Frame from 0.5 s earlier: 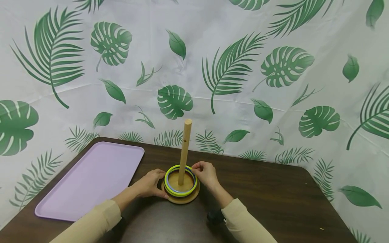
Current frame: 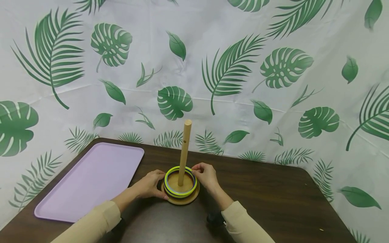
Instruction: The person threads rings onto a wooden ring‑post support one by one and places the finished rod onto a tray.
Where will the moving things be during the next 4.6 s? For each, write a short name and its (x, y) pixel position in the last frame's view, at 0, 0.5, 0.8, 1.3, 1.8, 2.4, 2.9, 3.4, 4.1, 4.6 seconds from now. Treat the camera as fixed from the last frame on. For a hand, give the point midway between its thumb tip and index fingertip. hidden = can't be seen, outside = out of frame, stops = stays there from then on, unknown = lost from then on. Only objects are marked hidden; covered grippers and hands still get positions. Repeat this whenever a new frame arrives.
wooden post with stacked rings: (182, 175) (182, 175) (182, 175) (182, 175) (182, 175) (181, 175) (183, 175) (188, 175) (195, 173) (202, 171)
lilac plastic tray: (95, 178) (95, 178) (95, 178) (95, 178) (95, 178) (95, 178) (95, 178) (95, 180) (105, 181) (142, 185)
left hand: (170, 186) (170, 187) (169, 185) (153, 174) (124, 163) (89, 163) (74, 169) (71, 172) (82, 175) (117, 179)
right hand: (195, 171) (198, 165) (199, 164) (191, 163) (186, 162) (183, 163) (184, 163) (190, 163) (198, 161) (206, 158)

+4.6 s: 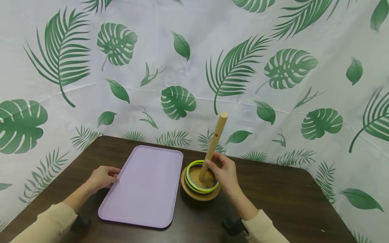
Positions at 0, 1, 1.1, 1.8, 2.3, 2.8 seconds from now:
wooden post with stacked rings: (204, 171) (216, 172) (217, 173) (219, 175) (219, 176) hidden
lilac plastic tray: (145, 183) (204, 189) (206, 190) (212, 191) (213, 191) hidden
left hand: (121, 176) (178, 181) (180, 182) (187, 183) (188, 183) unknown
right hand: (208, 157) (221, 160) (221, 160) (223, 162) (223, 163) unknown

